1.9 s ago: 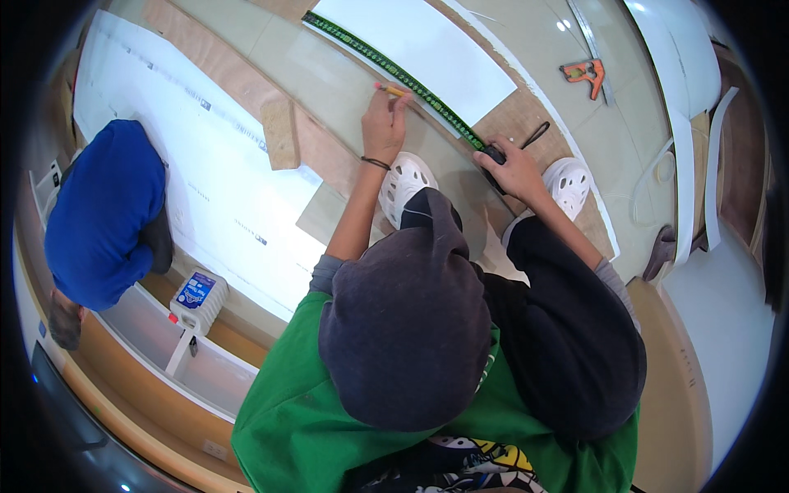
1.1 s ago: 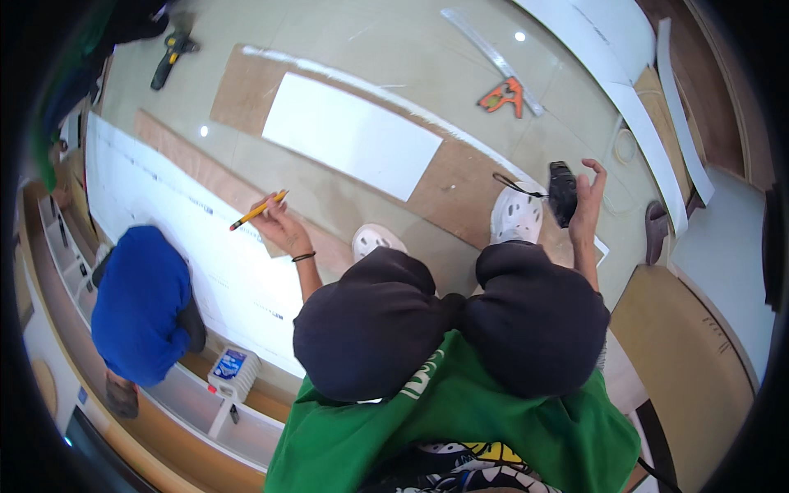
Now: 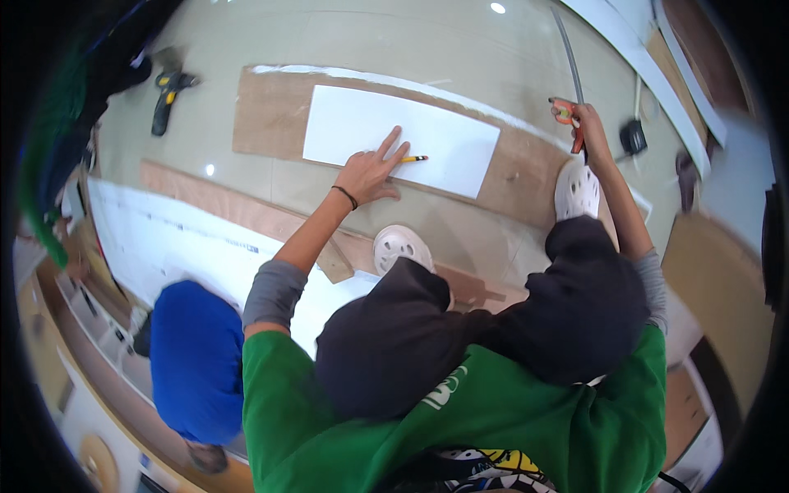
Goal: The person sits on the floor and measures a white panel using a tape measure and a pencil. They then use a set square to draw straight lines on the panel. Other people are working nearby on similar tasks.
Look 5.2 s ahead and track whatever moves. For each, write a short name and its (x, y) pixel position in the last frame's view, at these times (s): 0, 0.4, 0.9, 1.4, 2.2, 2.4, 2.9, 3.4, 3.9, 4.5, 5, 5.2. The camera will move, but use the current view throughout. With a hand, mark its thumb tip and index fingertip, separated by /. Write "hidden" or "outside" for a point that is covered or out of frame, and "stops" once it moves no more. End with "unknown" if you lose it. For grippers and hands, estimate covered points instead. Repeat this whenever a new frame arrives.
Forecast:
yellow pencil: (404, 159) (347, 101) (321, 108) (393, 112) (502, 116) (503, 119) (511, 130) (500, 140) (499, 132) (505, 127) (505, 133) (507, 136)
combination square with orange head: (574, 106) (520, 220) (506, 212) (487, 205) (488, 213) stops
small white rectangular panel: (402, 139) (403, 139) (418, 141) (480, 150) (482, 159) (483, 162) (490, 167) (496, 171) (496, 169) (501, 173) (504, 179) (504, 179)
left hand: (395, 197)/(404, 141) (376, 123)/(353, 104) (340, 116)/(325, 126) (389, 125)/(379, 117) (498, 134)/(490, 116) (500, 136)/(493, 118) (504, 141)/(506, 122) (488, 153)/(502, 128) (492, 156)/(491, 125) (499, 143)/(500, 120) (501, 153)/(497, 129) (500, 159)/(498, 129)
right hand: (569, 108)/(568, 112) (518, 215)/(513, 211) (495, 217)/(501, 214) (478, 219)/(501, 209) (489, 229)/(501, 225) (494, 225)/(507, 216) (489, 228)/(507, 216) (520, 222)/(541, 191) (486, 246)/(511, 229) (482, 237)/(501, 223) stops

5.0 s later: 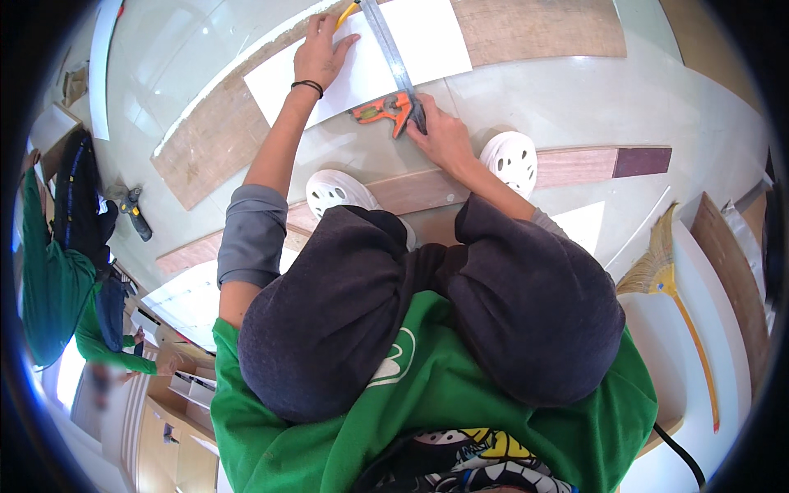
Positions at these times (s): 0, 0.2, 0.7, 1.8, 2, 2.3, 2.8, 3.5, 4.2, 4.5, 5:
yellow pencil: (345, 16) (348, 17) (366, 34) (369, 32) stops
left hand: (358, 35)/(337, 20) (361, 41)/(336, 21) (382, 67)/(358, 26) (392, 78)/(364, 25) stops

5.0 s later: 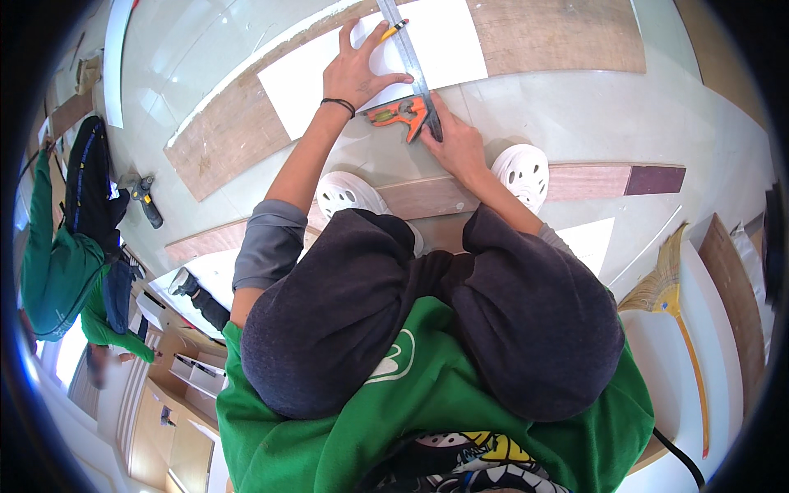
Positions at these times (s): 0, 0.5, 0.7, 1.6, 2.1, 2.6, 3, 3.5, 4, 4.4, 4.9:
yellow pencil: (390, 33) (441, 37) (498, 23) (449, 121) (448, 119) (447, 117) (449, 117) (453, 115) (459, 113) stops
left hand: (411, 83)/(384, 25) (414, 55)/(399, 21) (391, 41)/(360, 6) (423, 69)/(395, 21) (420, 66)/(393, 22) (419, 66)/(393, 22) (421, 68)/(393, 20) (416, 68)/(397, 23) (419, 64)/(401, 21) unknown
right hand: (424, 129)/(434, 92) (412, 45)/(405, 44) (496, 9)/(465, 12) (426, 132)/(441, 117) (426, 127)/(441, 117) (425, 128)/(439, 114) (426, 129)/(438, 114) (427, 125)/(444, 113) stops

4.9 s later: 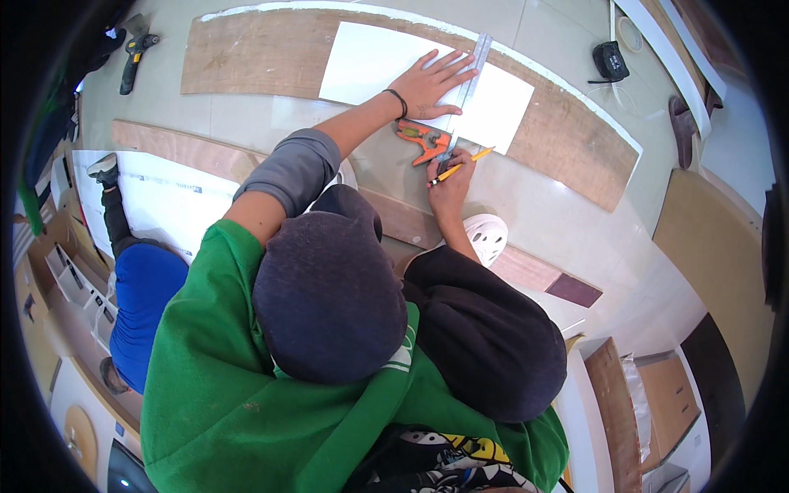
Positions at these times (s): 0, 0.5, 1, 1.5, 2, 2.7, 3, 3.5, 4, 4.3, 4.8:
yellow pencil: (461, 166) (462, 165) (467, 176) (511, 177) (520, 180) (519, 178) (523, 177) (514, 174) (516, 168) (478, 164) (448, 156)
combination square with orange head: (440, 132) (448, 140) (452, 150) (473, 139) (485, 138) (484, 136) (488, 138) (476, 135) (478, 135) (451, 133) (438, 130)
right hand: (433, 162)/(452, 160) (438, 158)/(461, 157) (453, 162)/(462, 166) (491, 155)/(504, 163) (498, 155)/(516, 166) (493, 153)/(512, 164) (501, 154)/(517, 165) (490, 150)/(508, 159) (490, 146)/(513, 152) (468, 146)/(477, 151) (425, 146)/(445, 146)

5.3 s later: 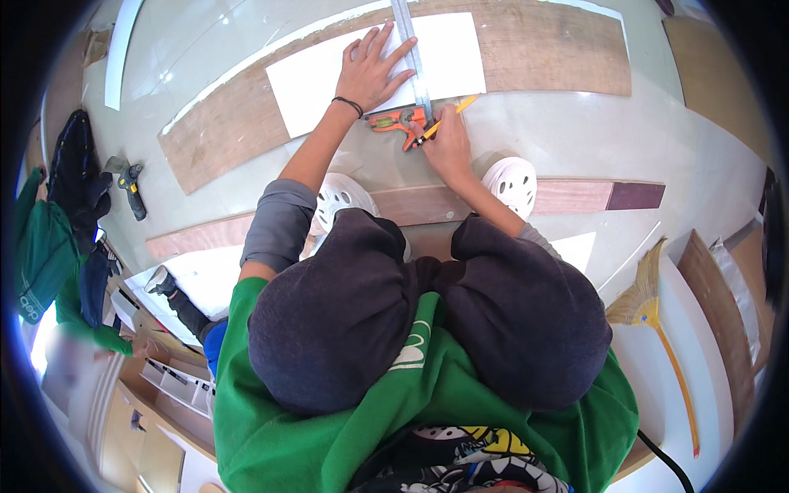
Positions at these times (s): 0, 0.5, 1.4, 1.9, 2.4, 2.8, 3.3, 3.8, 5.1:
left hand: (412, 71)/(415, 39) (408, 61)/(392, 24) (375, 41)/(367, 27) (379, 47)/(368, 26) (411, 68)/(393, 31) (419, 89)/(391, 32) (419, 89)/(387, 31) (420, 99)/(397, 34) (420, 100)/(397, 34)
right hand: (413, 125)/(440, 117) (416, 114)/(443, 110) stops

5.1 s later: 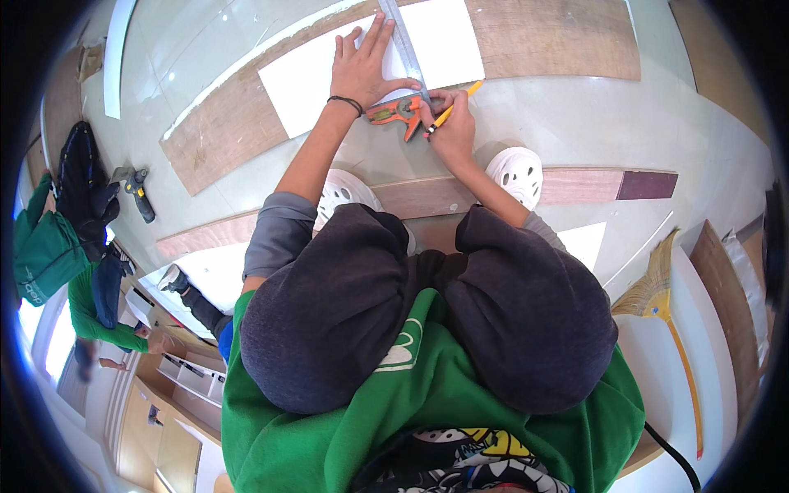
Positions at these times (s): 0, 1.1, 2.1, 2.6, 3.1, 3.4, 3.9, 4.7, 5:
yellow pencil: (452, 108) (453, 104) (426, 33) (426, 32) (438, 62) (489, 147) (458, 108) stops
combination square with orange head: (412, 100) (412, 98) (413, 98) (413, 98) (413, 98) (413, 98) (421, 95) (422, 88) (420, 88)
left hand: (419, 90)/(390, 23) (419, 89)/(392, 23) (423, 88)/(394, 20) (416, 83)/(388, 19) (416, 84)/(388, 22) (419, 79)/(394, 15) (437, 86)/(409, 19) (442, 82)/(414, 16) (439, 66)/(407, 10)
right hand: (420, 104)/(440, 99) (420, 101)/(442, 96) (413, 30)/(420, 19) (411, 30)/(417, 18) (423, 64)/(431, 55) (471, 140)/(468, 129) (434, 124)/(451, 107) (438, 121)/(448, 104) (437, 118)/(450, 104)

